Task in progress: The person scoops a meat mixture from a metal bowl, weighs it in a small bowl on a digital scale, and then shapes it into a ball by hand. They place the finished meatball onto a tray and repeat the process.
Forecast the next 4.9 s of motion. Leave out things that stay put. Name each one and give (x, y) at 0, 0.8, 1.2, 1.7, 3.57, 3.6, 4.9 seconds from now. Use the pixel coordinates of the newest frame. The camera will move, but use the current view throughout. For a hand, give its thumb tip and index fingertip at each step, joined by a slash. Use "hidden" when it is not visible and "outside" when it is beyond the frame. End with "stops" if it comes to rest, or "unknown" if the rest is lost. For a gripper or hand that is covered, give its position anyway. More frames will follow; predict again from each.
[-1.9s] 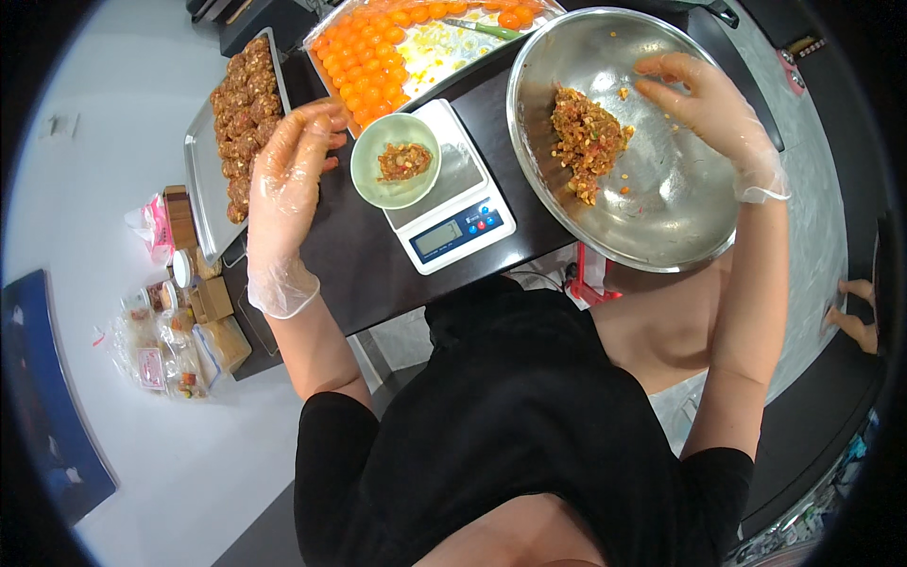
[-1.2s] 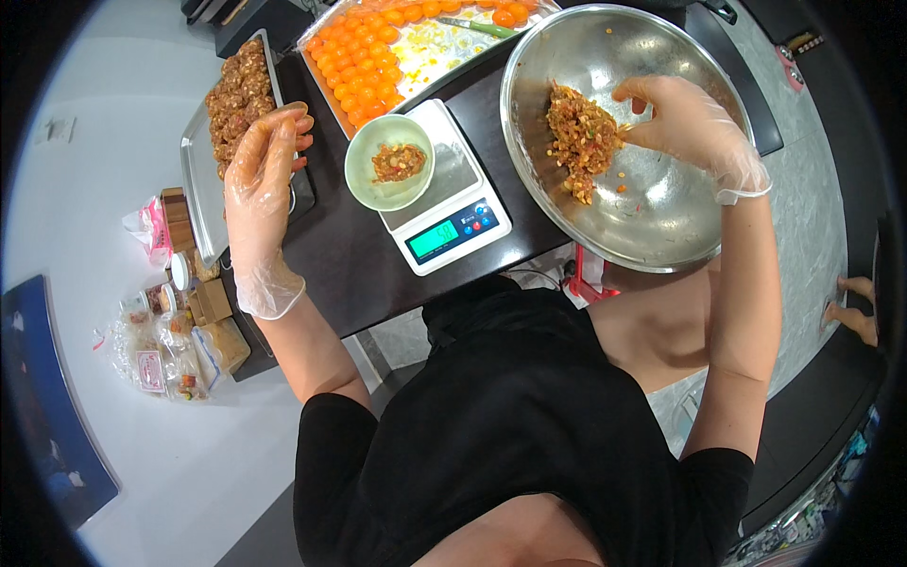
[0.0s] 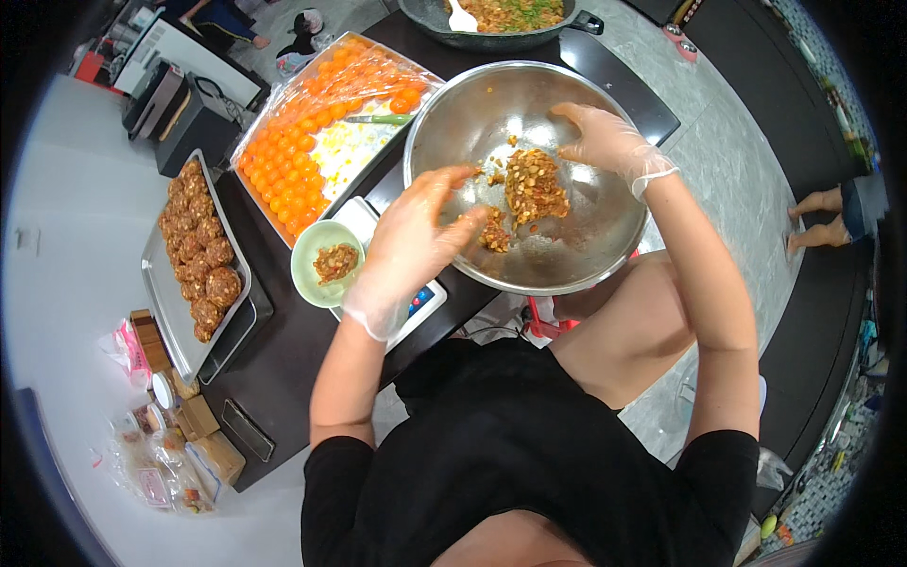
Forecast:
left hand: (479, 217)/(467, 182) (489, 170)/(510, 143) (477, 144)/(486, 137) (312, 267)/(320, 239) (333, 163)/(327, 150) (328, 162)/(322, 150) (341, 197)/(334, 182)
right hand: (556, 161)/(546, 119) (579, 188)/(559, 161) (574, 179)/(563, 156) (567, 172)/(559, 148) (596, 173)/(589, 145) (596, 173)/(589, 145) (587, 166)/(577, 137)

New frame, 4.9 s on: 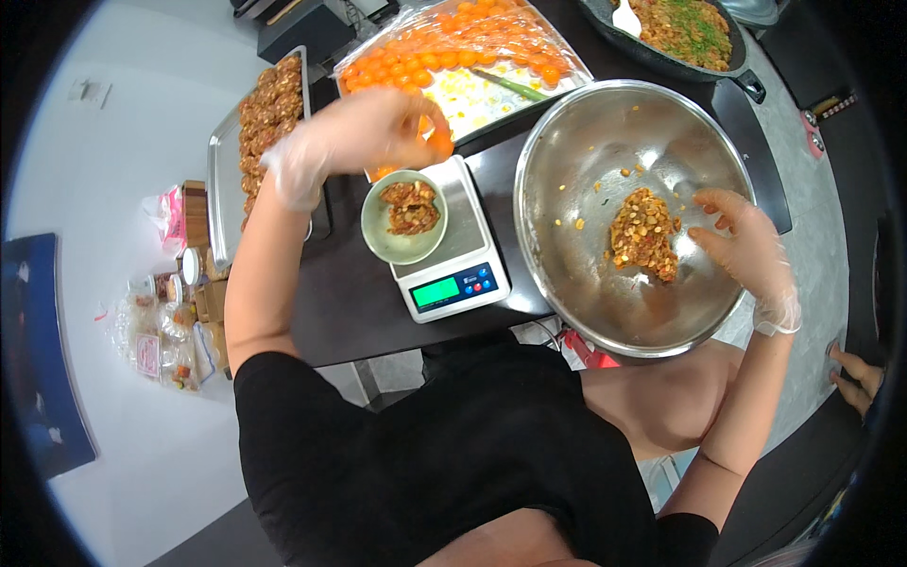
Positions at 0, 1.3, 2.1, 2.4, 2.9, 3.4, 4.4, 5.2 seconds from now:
orange egg yolk: (439, 145) (420, 228) stops
left hand: (442, 156)/(440, 136) (323, 225)/(326, 206) (433, 215)/(436, 196) (372, 212)/(382, 193) (315, 229)/(322, 213) (316, 235)/(323, 220) (321, 246)/(329, 231) (337, 250)/(342, 235)
right hand: (700, 235)/(703, 199) (672, 227)/(676, 203) (692, 206)/(691, 204) (691, 198)/(692, 196) (697, 198)/(694, 193) (693, 218)/(691, 205) (429, 184)/(427, 162) (422, 224)/(412, 191)

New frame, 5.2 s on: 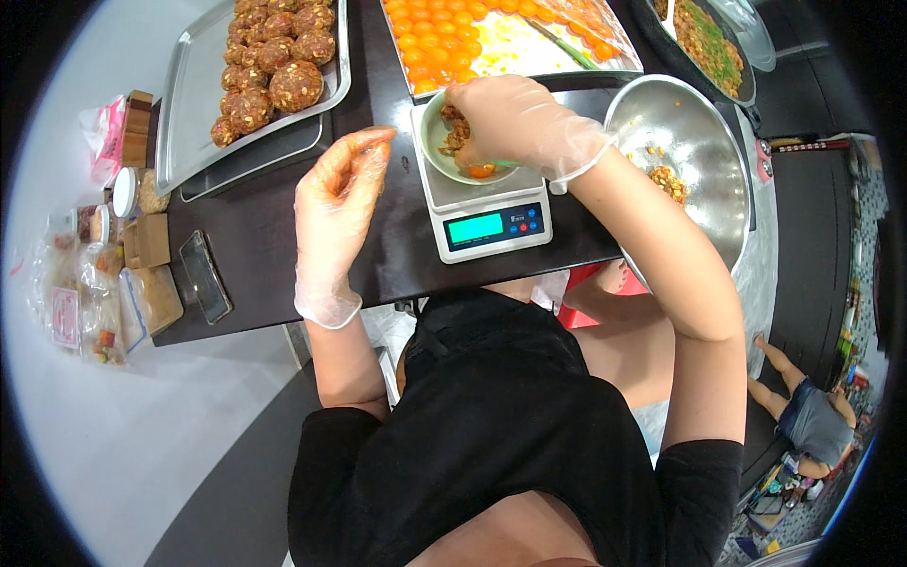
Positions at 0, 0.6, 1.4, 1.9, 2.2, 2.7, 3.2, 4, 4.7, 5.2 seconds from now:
portion of meat mixture: (456, 130) (468, 91) (690, 183) (676, 193) (667, 198) (668, 197) (671, 178) (653, 177) (663, 166) (690, 171)
orange egg yolk: (482, 170) (482, 170) (482, 170) (482, 170) (482, 170) (482, 170) (482, 170) hidden hidden (721, 168)
left hand: (386, 154)/(391, 138) (398, 146)/(407, 136) (685, 141)/(692, 145) (669, 114)/(697, 148) (671, 127)/(684, 152) (670, 132)/(686, 150) (673, 132)/(686, 148) (639, 155)/(640, 155) (667, 157)/(674, 162) (687, 125)/(698, 133)
right hand: (475, 150)/(467, 113) (470, 113)/(463, 88) (699, 162)/(695, 158) (693, 152)/(682, 159) (679, 140)/(669, 155) (688, 140)/(674, 159) (718, 154)/(700, 162) (453, 132)/(454, 116) (499, 118)/(491, 90) (714, 180)/(721, 157)

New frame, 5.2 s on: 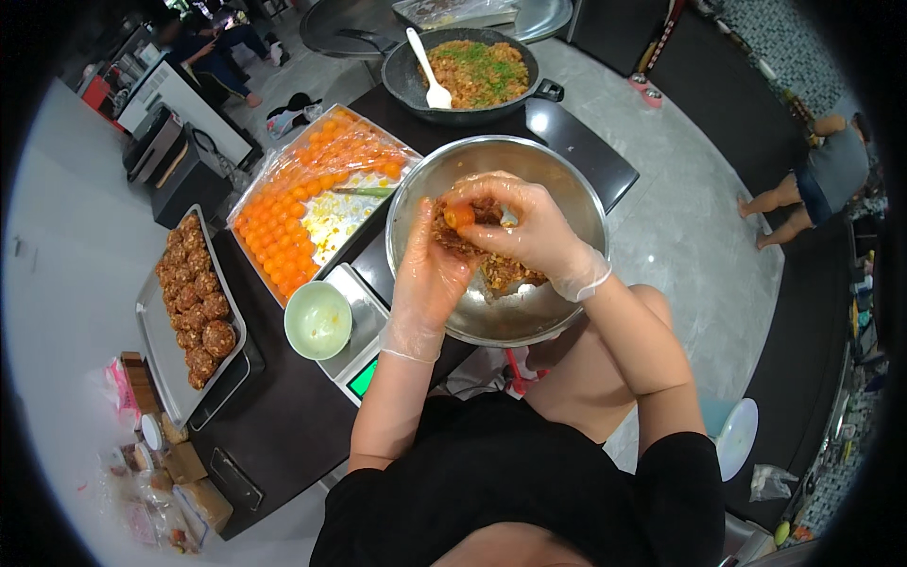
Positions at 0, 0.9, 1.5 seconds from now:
portion of meat mixture: (461, 231) (472, 204) (492, 238)
orange egg yolk: (459, 215) (487, 203) (502, 236)
left hand: (426, 203)/(455, 189) (481, 206)/(474, 182) (505, 237)/(493, 195)
right hand: (470, 226)/(463, 201) (499, 201)/(496, 175) (488, 217)/(493, 220)

